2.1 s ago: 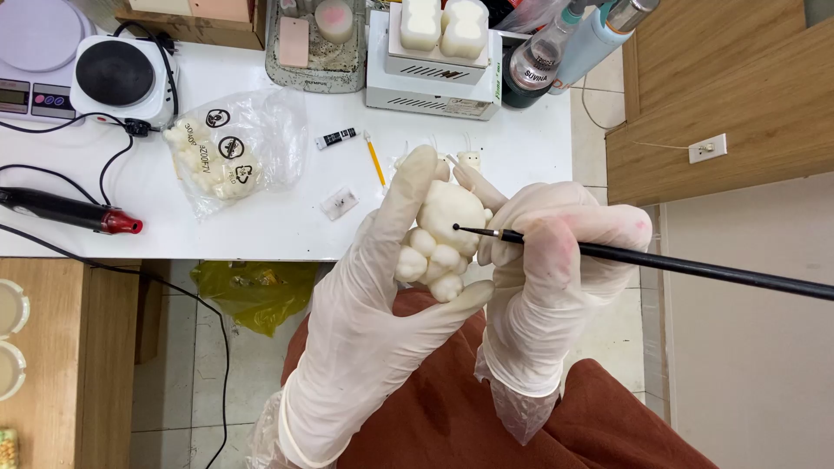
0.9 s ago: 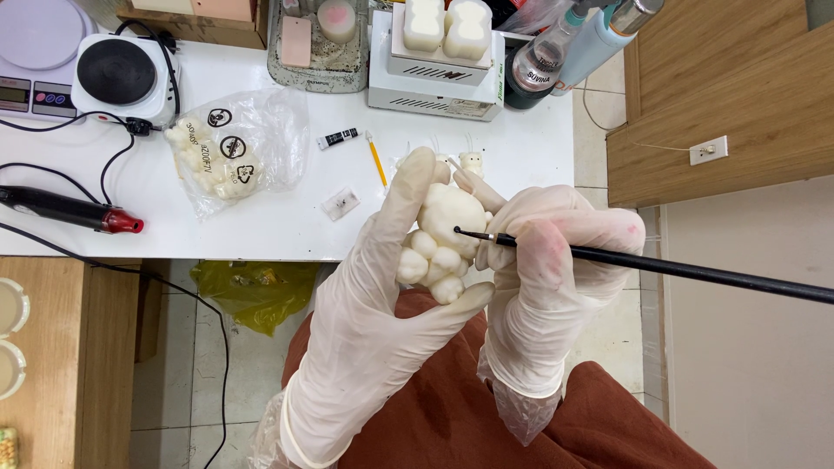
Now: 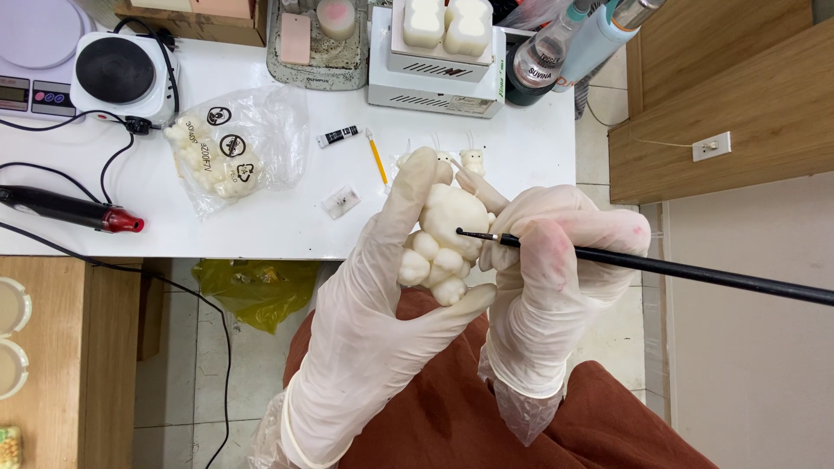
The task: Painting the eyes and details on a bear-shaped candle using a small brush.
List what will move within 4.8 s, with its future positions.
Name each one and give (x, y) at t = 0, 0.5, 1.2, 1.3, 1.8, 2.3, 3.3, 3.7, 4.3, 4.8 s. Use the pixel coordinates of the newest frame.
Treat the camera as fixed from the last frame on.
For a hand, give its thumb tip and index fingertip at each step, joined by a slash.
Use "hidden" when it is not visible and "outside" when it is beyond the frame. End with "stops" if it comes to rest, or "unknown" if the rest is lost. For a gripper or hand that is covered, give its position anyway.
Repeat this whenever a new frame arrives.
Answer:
large white bear-shaped candle: (444, 241) (444, 243) (448, 244) (447, 244) (448, 245) (449, 247) (456, 236) (461, 242) (419, 198) (427, 199)
thin black paintbrush: (652, 266) (652, 265) (658, 263) (658, 263) (658, 263) (659, 264) (702, 246) (655, 203) (624, 188) (614, 202)
left hand: (485, 301)/(414, 157) (493, 305)/(415, 158) (494, 306)/(423, 160) (493, 306)/(423, 161) (495, 307)/(420, 162) (493, 305)/(425, 162) (502, 298)/(428, 155) (489, 289)/(422, 152) (422, 194)/(397, 145) (468, 235)/(391, 125)
right hand: (543, 228)/(555, 235) (547, 231)/(555, 236) (556, 238)/(559, 241) (554, 237)/(559, 240) (549, 233)/(555, 243) (553, 234)/(556, 241) (611, 231)/(578, 244) (586, 190)/(564, 213) (554, 163)/(541, 171) (544, 182)/(540, 170)

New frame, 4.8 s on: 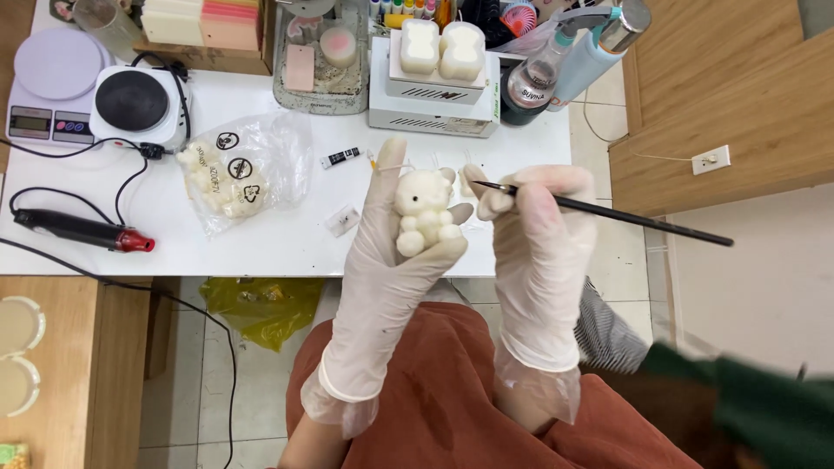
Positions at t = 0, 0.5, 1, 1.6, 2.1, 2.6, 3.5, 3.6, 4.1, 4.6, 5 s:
large white bear-shaped candle: (425, 211) (441, 244) (442, 250) (442, 251) (450, 248) (376, 242) (399, 241) (392, 226) (362, 201) (355, 170) (338, 197)
thin black paintbrush: (603, 211) (656, 276) (630, 285) (628, 279) (644, 282) (682, 223) (438, 154) (423, 140) (378, 118) (359, 84) (335, 111)
left hand: (465, 245)/(390, 141) (500, 287)/(382, 151) (499, 299)/(389, 165) (505, 299)/(392, 161) (504, 295)/(397, 170) (396, 273)/(310, 164) (397, 242)/(432, 217) (388, 224)/(426, 207) (378, 217)/(390, 177) (367, 183)/(376, 147) (340, 185)/(354, 170)
right hand: (535, 193)/(532, 182) (561, 266)/(560, 249) (545, 278)/(552, 250) (543, 278)/(555, 248) (549, 278)/(562, 246) (595, 187)/(583, 200) (439, 151)/(406, 94) (425, 149)/(386, 93) (465, 114)/(463, 82) (564, 19)/outside (490, 45)/(480, 22)

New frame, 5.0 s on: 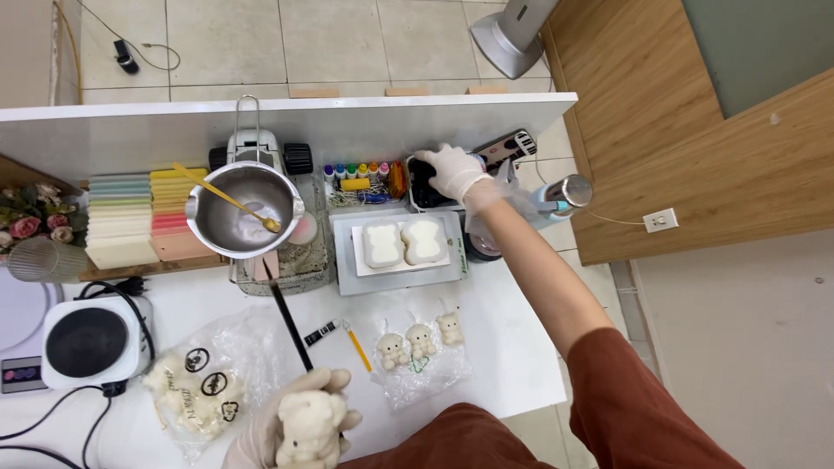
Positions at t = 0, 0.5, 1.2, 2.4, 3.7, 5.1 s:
large white bear-shaped candle: (310, 429) (281, 436) (282, 430) (272, 449) outside outside
thin black paintbrush: (289, 323) (253, 341) (255, 331) (237, 350) (327, 369) outside
black strap bundle: (427, 184) (425, 187) (473, 175) (460, 187) stops
left hand: (310, 423)/(321, 376) (273, 438)/(285, 393) (282, 423)/(290, 382) (257, 443)/(282, 399) outside/(375, 414) outside/(232, 447)
right hand: (433, 179)/(418, 155) (439, 174)/(432, 172) (428, 186)/(427, 183) (449, 158)/(451, 165) (614, 182)/(595, 169) outside

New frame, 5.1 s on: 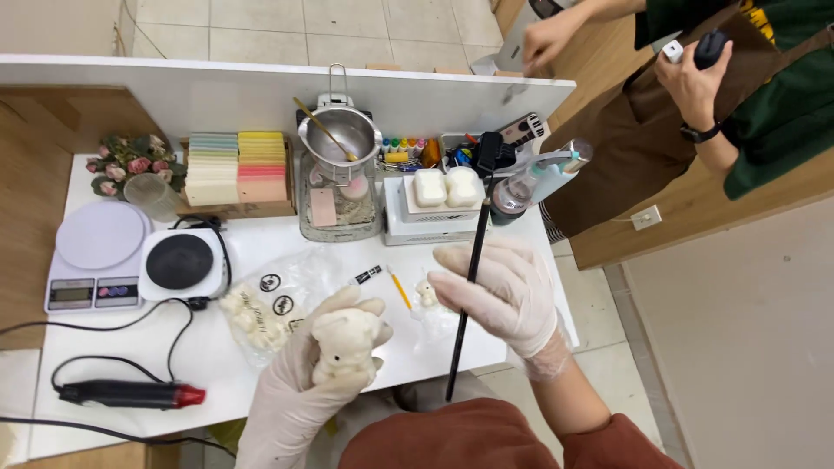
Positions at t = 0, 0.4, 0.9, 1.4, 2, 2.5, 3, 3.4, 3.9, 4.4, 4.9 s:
large white bear-shaped candle: (345, 347) (441, 353) (478, 399) (499, 410) (541, 432) (524, 415) (524, 408) (538, 426) (545, 429) stops
thin black paintbrush: (469, 289) (584, 387) outside (657, 428) (724, 458) (697, 462) (680, 435) outside outside stops
left hand: (370, 372)/(352, 296) (476, 371)/(434, 302) (517, 422)/(466, 348) (540, 437)/(483, 350) outside/(519, 372) (571, 452)/(490, 353) (558, 450)/(490, 353) outside/(504, 361) outside/(512, 368) stops
right hand: (434, 293)/(434, 274) (536, 410)/(551, 407) outside (637, 426)/(620, 402) (725, 461)/(672, 440) outside/(648, 432) (655, 432)/(619, 419) outside/(648, 448) outside/(655, 452) stops

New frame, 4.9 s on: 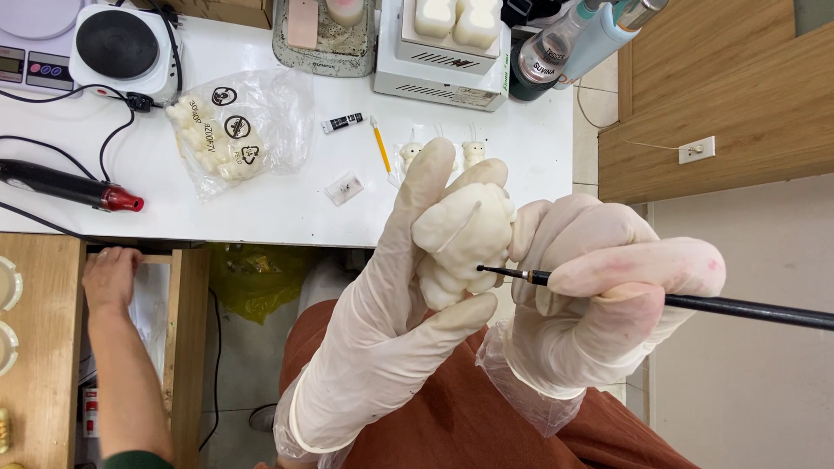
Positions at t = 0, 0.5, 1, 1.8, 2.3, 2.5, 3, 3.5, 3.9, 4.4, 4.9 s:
right hand: (652, 286)/(600, 277) (650, 282)/(616, 267) (653, 288)/(607, 275) (645, 284)/(606, 269) (635, 267)/(603, 277) (649, 279)/(607, 281) (674, 293)/(611, 276) (651, 277)/(605, 271) (638, 259)/(606, 264) (650, 266)/(606, 267) (640, 263)/(606, 266)

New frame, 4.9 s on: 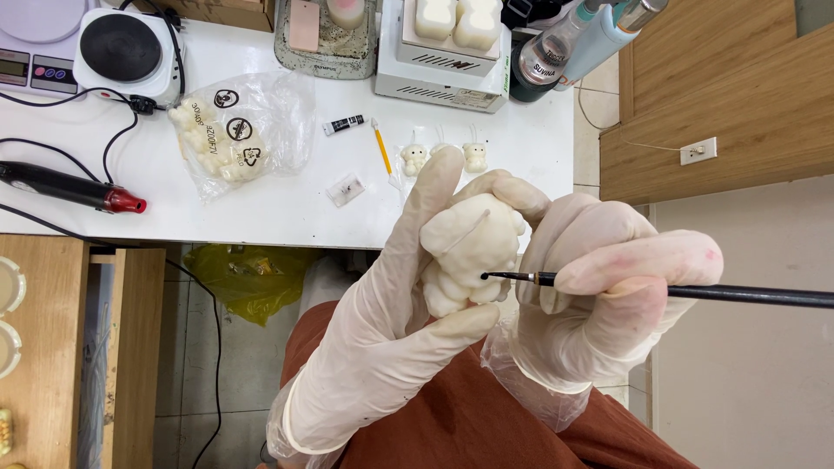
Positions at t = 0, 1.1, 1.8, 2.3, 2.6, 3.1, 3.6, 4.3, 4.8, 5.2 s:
large white bear-shaped candle: (469, 254) (471, 256) (473, 257) (472, 257) (472, 258) (473, 258) (474, 258) (472, 259) (450, 237) (411, 210)
thin black paintbrush: (682, 292) (688, 293) (696, 297) (690, 300) (694, 298) (692, 299) (695, 301) (697, 301) (723, 217) (709, 200)
left hand: (495, 320)/(442, 161) (498, 321)/(448, 164) (492, 318)/(451, 167) (496, 318)/(448, 165) (495, 321)/(451, 165) (498, 320)/(451, 164) (497, 318)/(451, 164) (501, 320)/(451, 160) (492, 306)/(417, 151) (453, 251)/(360, 136)
right hand: (642, 265)/(608, 269) (658, 284)/(604, 279) (664, 287)/(614, 276) (652, 283)/(609, 276) (657, 286)/(613, 278) (655, 286)/(608, 278) (662, 291)/(617, 280) (661, 300)/(611, 284) (714, 209)/(644, 227) (700, 187)/(633, 194)

